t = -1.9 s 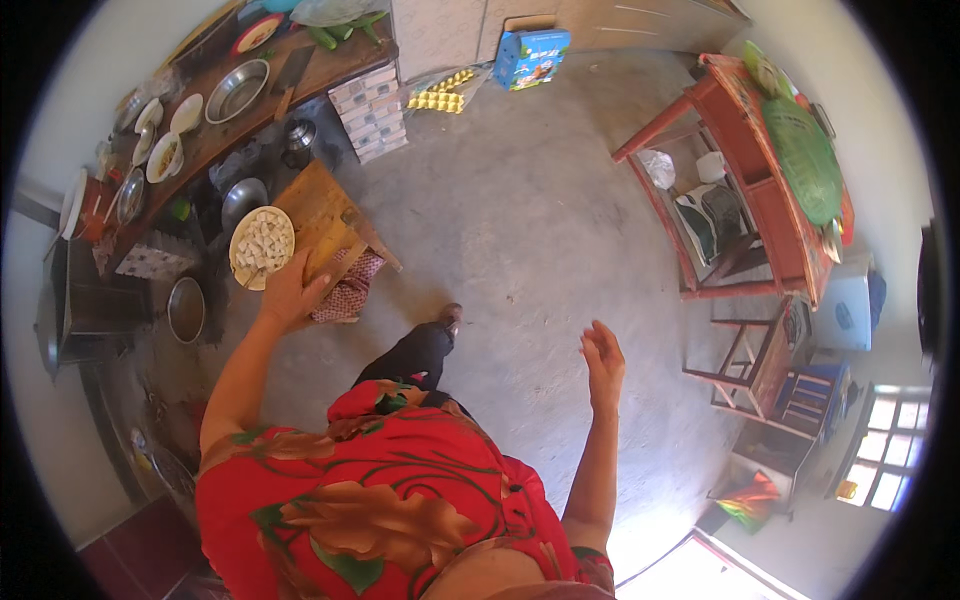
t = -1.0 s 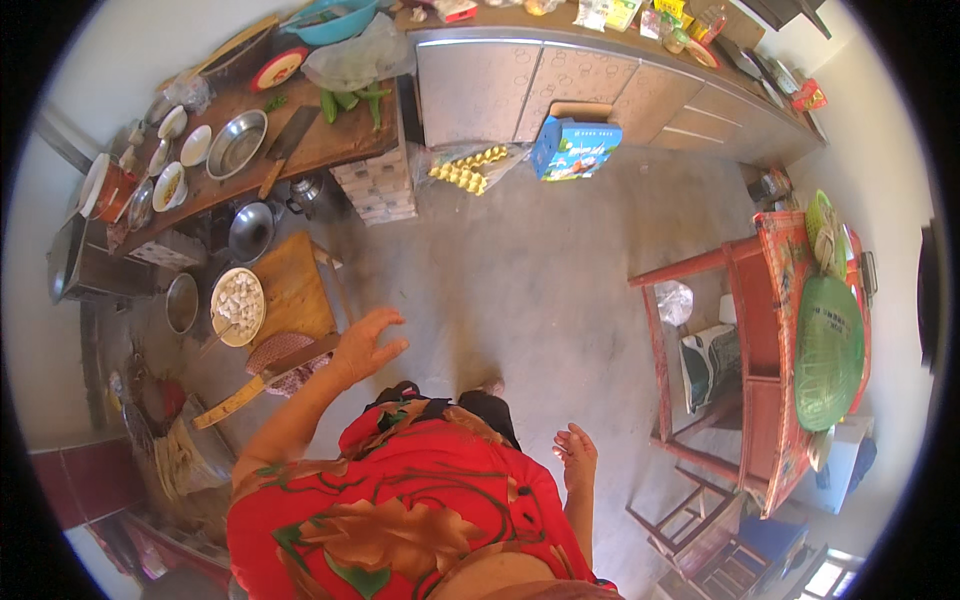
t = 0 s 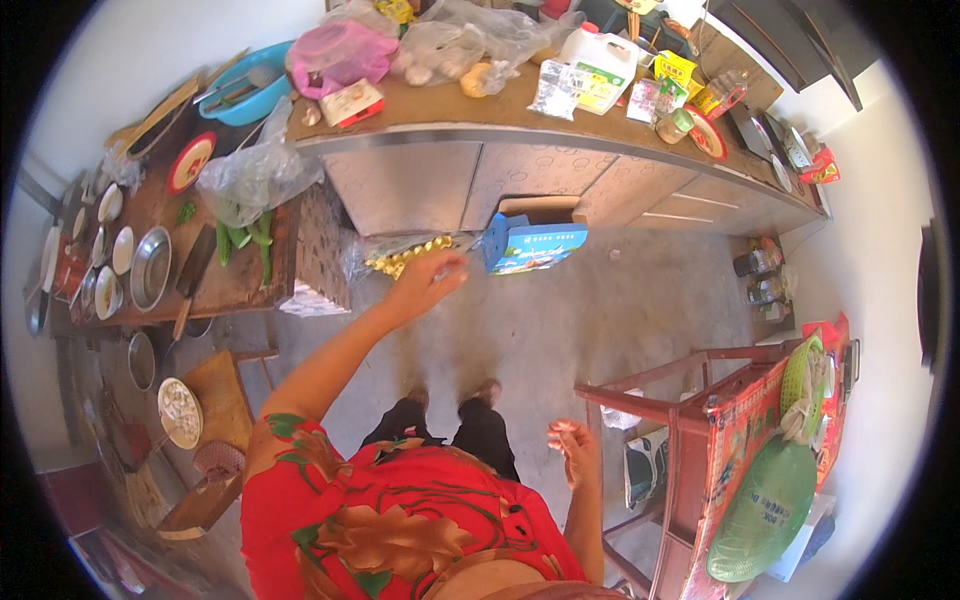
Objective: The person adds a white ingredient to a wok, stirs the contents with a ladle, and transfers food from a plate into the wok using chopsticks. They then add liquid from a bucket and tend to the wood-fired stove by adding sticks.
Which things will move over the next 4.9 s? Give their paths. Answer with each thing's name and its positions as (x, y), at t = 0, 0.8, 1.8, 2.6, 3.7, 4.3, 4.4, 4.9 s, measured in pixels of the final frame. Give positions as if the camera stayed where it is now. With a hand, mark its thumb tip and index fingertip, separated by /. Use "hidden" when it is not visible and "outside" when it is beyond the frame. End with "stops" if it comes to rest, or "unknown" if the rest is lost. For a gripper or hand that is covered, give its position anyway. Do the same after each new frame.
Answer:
white plastic seasoning packet: (557, 90) (559, 88) (598, 138) (567, 146) (559, 135) (562, 134) (561, 134) (559, 144)
left hand: (462, 279)/(462, 262) (552, 92)/(541, 86) (580, 150)/(575, 141) (470, 122)/(515, 104) (465, 126)/(503, 102) (462, 123)/(501, 100) stops
right hand: (563, 431)/(559, 423) (614, 339)/(605, 335) (579, 174)/(581, 158) (573, 170)/(590, 143) (563, 163)/(588, 127) (568, 156)/(587, 124) (568, 157)/(585, 126) (579, 158)/(581, 137)

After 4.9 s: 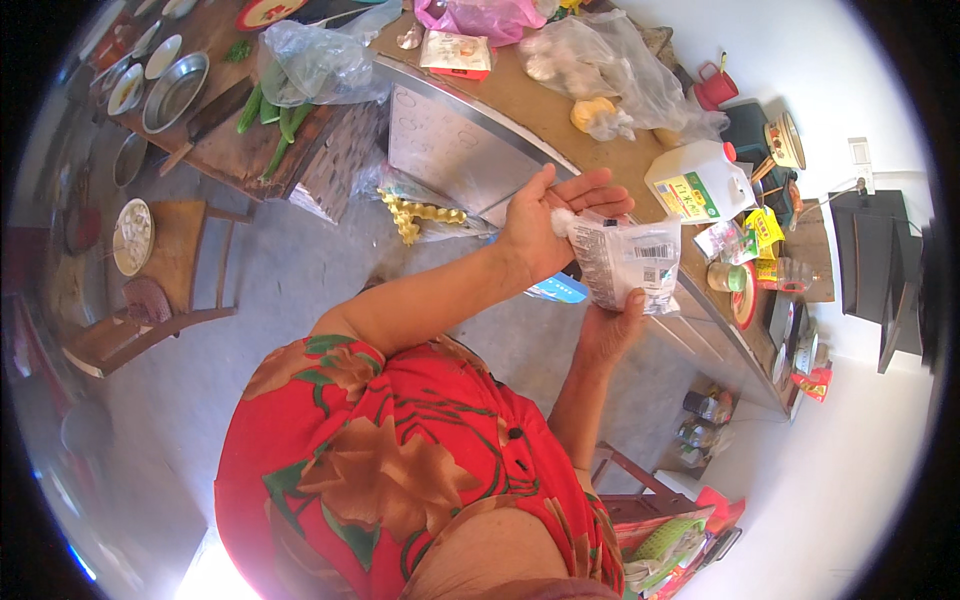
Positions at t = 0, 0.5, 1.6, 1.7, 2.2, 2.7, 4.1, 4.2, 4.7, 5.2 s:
white plastic seasoning packet: (626, 262) (617, 266) (676, 192) (673, 184) (661, 174) (657, 182) (622, 218) (622, 218) hidden hidden
small mound of white seasoning: (561, 222) (552, 221) (485, 213) (483, 211) (479, 209) (462, 196) (229, 347) (198, 366) (143, 437) (163, 496)
left hand: (553, 167)/(609, 173) (541, 169)/(594, 173) (479, 171)/(518, 172) (476, 169)/(515, 169) (470, 167)/(510, 165) (452, 152)/(493, 149) (199, 321)/(208, 298) (172, 345)/(176, 323) (131, 435)/(118, 414) (157, 505)/(140, 491)
right hand: (631, 290)/(647, 260) (569, 281)/(560, 251) (641, 193)/(639, 191) (640, 188)/(639, 185) (632, 185)/(636, 185) (634, 199)/(641, 201) (401, 234)/(394, 214) (334, 240)/(330, 223) (173, 329)/(175, 307) (111, 347)/(97, 328)

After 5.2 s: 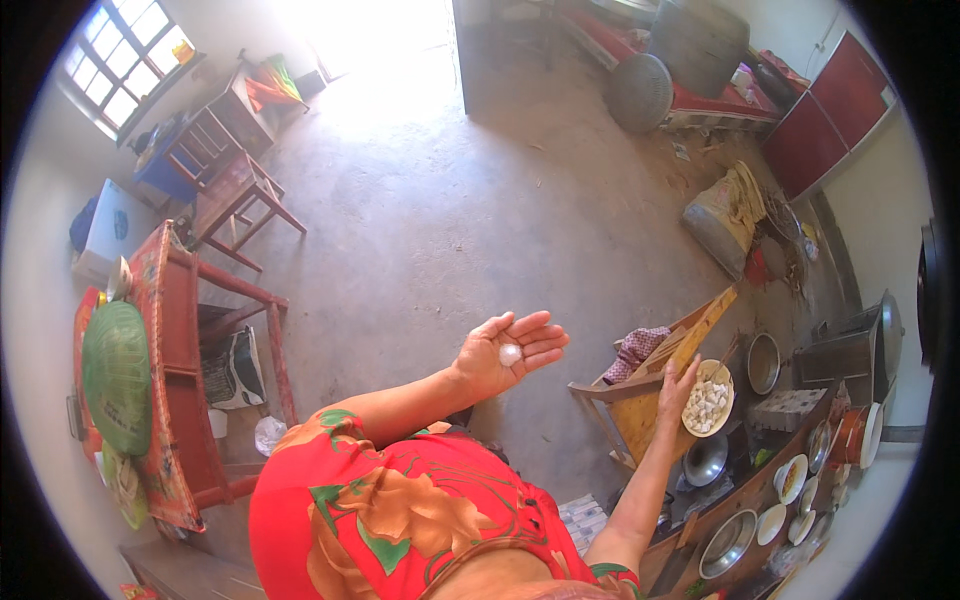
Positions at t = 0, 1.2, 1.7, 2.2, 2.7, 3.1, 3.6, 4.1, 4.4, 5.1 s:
small mound of white seasoning: (510, 354) (653, 143) (718, 135) (782, 158) (807, 181) (838, 211) (866, 250) (878, 279) (885, 288) (889, 345)
left hand: (513, 313)/(548, 316) (654, 127)/(673, 135) (719, 125)/(735, 135) (785, 150)/(796, 160) (810, 172)/(818, 182) (840, 206)/(846, 216) (869, 244)/(874, 254) (881, 275)/(884, 286) (889, 285)/(891, 296) (895, 342)/(893, 353)
right hand: (671, 364)/(699, 357) (648, 388)/(679, 386) (764, 285)/(768, 300) (782, 281)/(779, 301) (834, 279)/(834, 292) (845, 297)/(837, 314) (852, 330)/(842, 339) (866, 336)/(857, 346) (866, 329)/(856, 338) (862, 334)/(851, 346)

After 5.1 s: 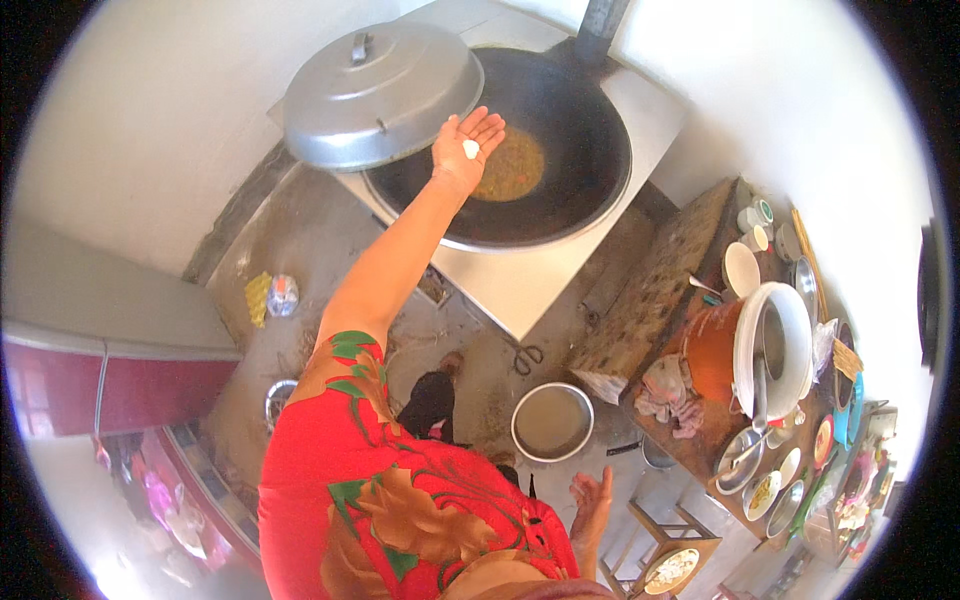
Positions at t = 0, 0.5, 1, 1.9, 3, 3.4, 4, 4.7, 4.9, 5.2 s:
left hand: (456, 118)/(487, 115) (489, 131)/(482, 126) (444, 109)/(480, 122) (418, 118)/(450, 127) (598, 373)/(600, 348) (567, 405)/(578, 385) (508, 385)/(511, 370) (494, 379)/(498, 369) (485, 378)/(489, 369) (485, 377)/(489, 368)
right hand: (606, 495)/(607, 470) (563, 487)/(557, 473) (504, 212)/(496, 186) (477, 149)/(485, 137) (586, 453)/(598, 437) (744, 430)/(735, 404) (768, 406)/(760, 401) (771, 408)/(766, 413) (769, 403)/(763, 404) (779, 416)/(770, 410)

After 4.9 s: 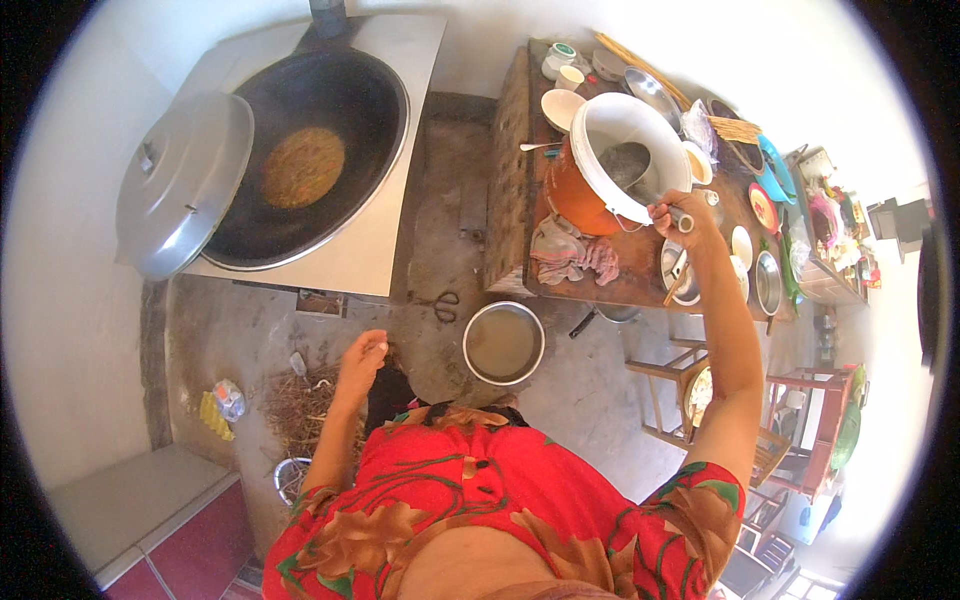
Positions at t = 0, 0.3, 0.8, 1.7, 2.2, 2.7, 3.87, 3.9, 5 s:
long-handled metal water ladle: (631, 174) (631, 173) (667, 160) (435, 67) (359, 105) (327, 130) (346, 108) (355, 99) (699, 157)
left hand: (385, 344)/(387, 335) (383, 343)/(385, 334) (390, 343)/(391, 332) (361, 360)/(360, 351) (349, 372)/(348, 363) (338, 382)/(337, 374) (350, 373)/(348, 364) (352, 372)/(350, 363) (382, 360)/(383, 350)
right hand: (659, 201)/(656, 205) (676, 205)/(665, 206) (727, 235)/(711, 220) (520, 100)/(487, 76) (402, 144)/(397, 111) (355, 191)/(361, 142) (420, 174)/(399, 145) (444, 175)/(420, 142) (724, 265)/(726, 223)

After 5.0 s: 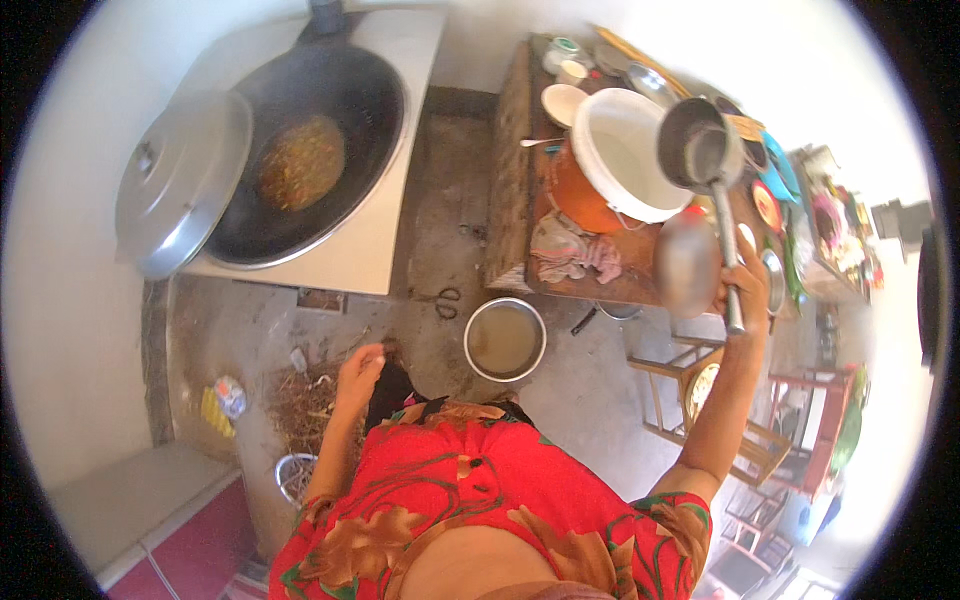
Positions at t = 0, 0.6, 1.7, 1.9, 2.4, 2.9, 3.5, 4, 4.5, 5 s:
long-handled metal water ladle: (705, 159) (636, 172) (675, 138) (621, 99) (350, 95) (325, 120) (329, 114) (330, 105) (431, 42) (689, 164)
left hand: (381, 360)/(381, 350) (376, 364)/(376, 353) (390, 356)/(387, 345) (388, 355)/(385, 344) (365, 364)/(362, 355) (351, 374)/(347, 365) (360, 371)/(357, 361) (361, 371)/(358, 360) (369, 361)/(370, 351) (405, 348)/(405, 336)
right hand: (728, 271)/(731, 227) (668, 218)/(667, 214) (761, 235)/(743, 200) (730, 203)/(709, 188) (417, 160)/(411, 122) (358, 190)/(371, 144) (362, 194)/(373, 146) (361, 194)/(374, 143) (542, 178)/(512, 118) (698, 249)/(696, 216)

